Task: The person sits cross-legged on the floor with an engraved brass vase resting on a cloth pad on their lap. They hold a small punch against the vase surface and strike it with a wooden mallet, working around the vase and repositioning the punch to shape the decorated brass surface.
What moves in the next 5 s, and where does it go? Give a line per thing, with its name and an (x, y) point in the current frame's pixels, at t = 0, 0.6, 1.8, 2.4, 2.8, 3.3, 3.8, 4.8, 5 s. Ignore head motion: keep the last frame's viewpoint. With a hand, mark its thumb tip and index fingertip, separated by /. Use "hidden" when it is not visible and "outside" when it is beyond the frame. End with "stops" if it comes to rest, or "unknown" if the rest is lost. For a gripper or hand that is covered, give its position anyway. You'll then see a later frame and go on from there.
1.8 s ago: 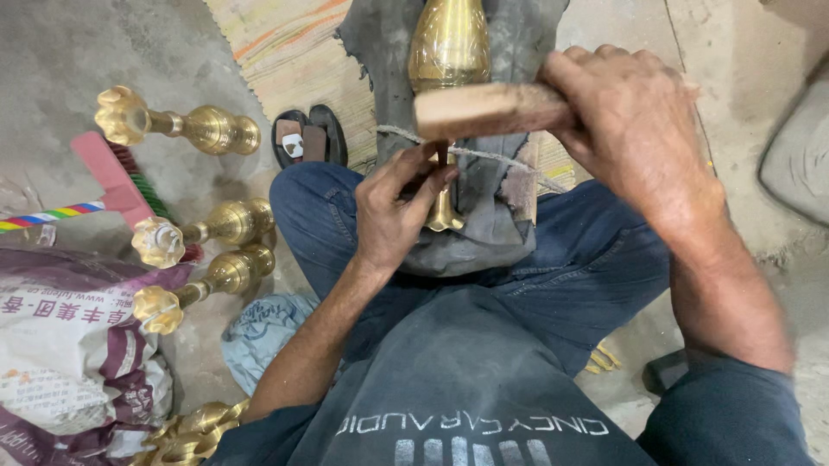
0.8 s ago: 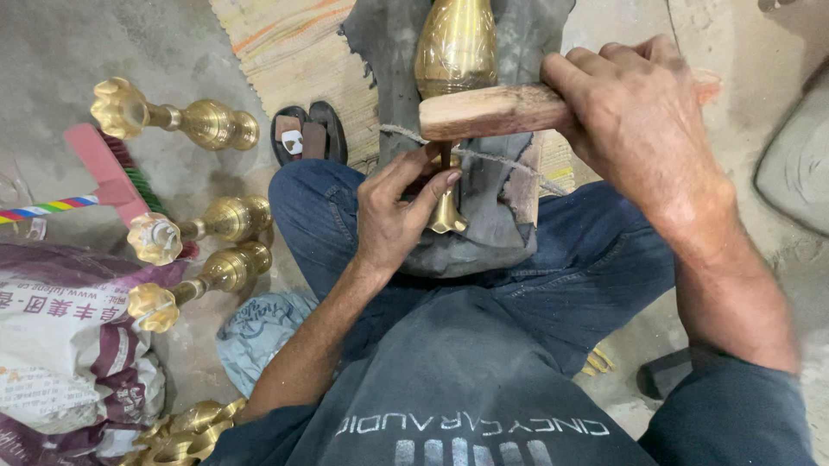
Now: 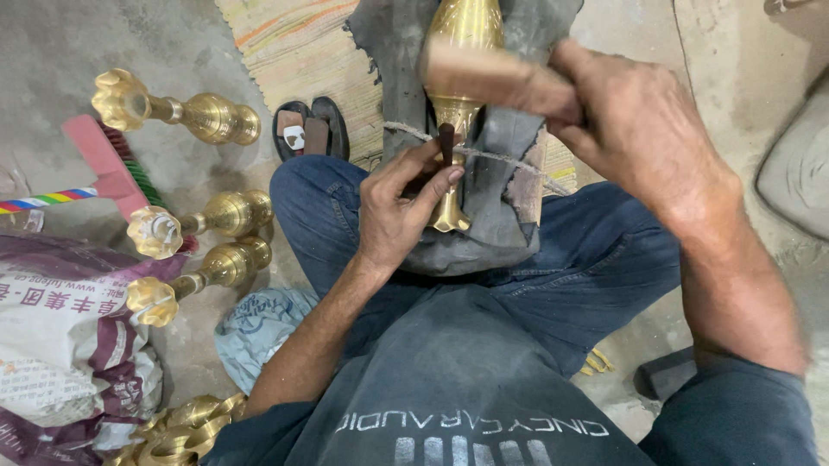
wooden mallet block: (534, 88) (536, 81) (534, 103) (541, 112) (580, 116) (564, 130) (606, 79) (563, 119) (560, 121)
small metal punch: (447, 146) (448, 147) (450, 152) (454, 155) (402, 137) (477, 151) (475, 149) (471, 154) (470, 155)
left hand: (455, 175)/(444, 146) (457, 178)/(449, 140) (459, 181)/(449, 147) (460, 182)/(453, 151) (421, 160)/(418, 131) (479, 183)/(480, 151) stops
right hand: (556, 117)/(566, 82) (560, 119)/(568, 84) (557, 124)/(572, 85) (563, 125)/(575, 88) (572, 143)/(594, 119) (572, 154)/(573, 110) (572, 131)/(595, 100) (579, 127)/(598, 106) (575, 136)/(594, 105)

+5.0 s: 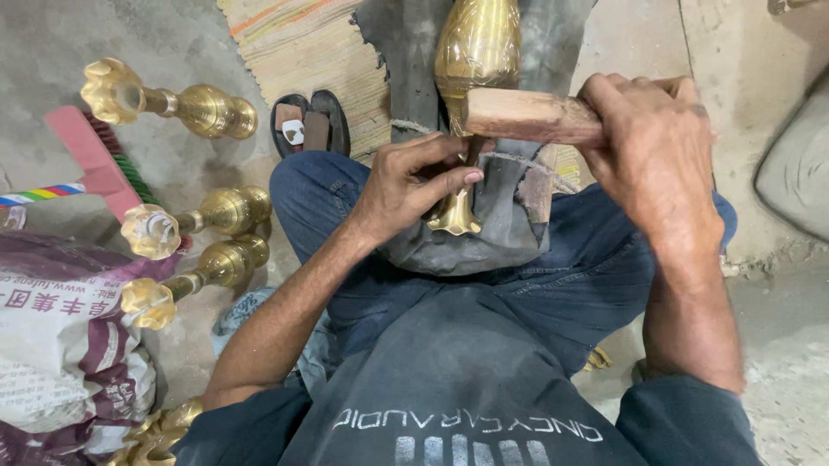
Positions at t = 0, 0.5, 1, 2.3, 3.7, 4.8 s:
wooden mallet block: (565, 118) (570, 117) (588, 100) (580, 113) (537, 55) (538, 120)
small metal punch: (473, 151) (476, 152) (477, 149) (474, 161) (469, 151) (456, 152)
left hand: (475, 180)/(480, 146) (476, 183)/(482, 149) (474, 183)/(479, 150) (471, 190)/(481, 158) (471, 178)/(466, 141) (459, 178)/(450, 147)
right hand: (580, 134)/(600, 103) (583, 129)/(605, 111) (574, 129)/(605, 102) (578, 133)/(615, 108) (508, 104)/(554, 61) (548, 132)/(574, 108)

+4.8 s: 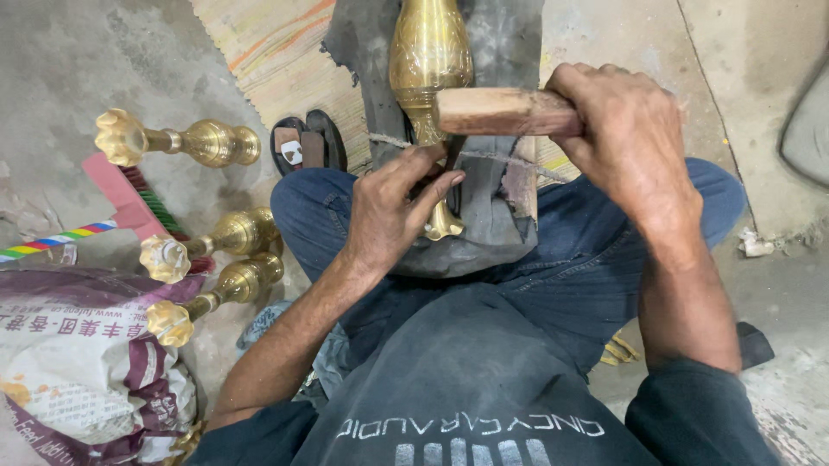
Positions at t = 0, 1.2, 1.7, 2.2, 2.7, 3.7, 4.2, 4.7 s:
wooden mallet block: (534, 113) (539, 109) (542, 115) (541, 119) (547, 119) (571, 84) (545, 127) (563, 108)
right hand: (547, 123)/(569, 96) (561, 124)/(570, 96) (556, 127)/(572, 98) (561, 132)/(572, 100) (568, 130)/(580, 103) (566, 131)/(580, 104) (573, 137)/(584, 108) (570, 132)/(591, 105)

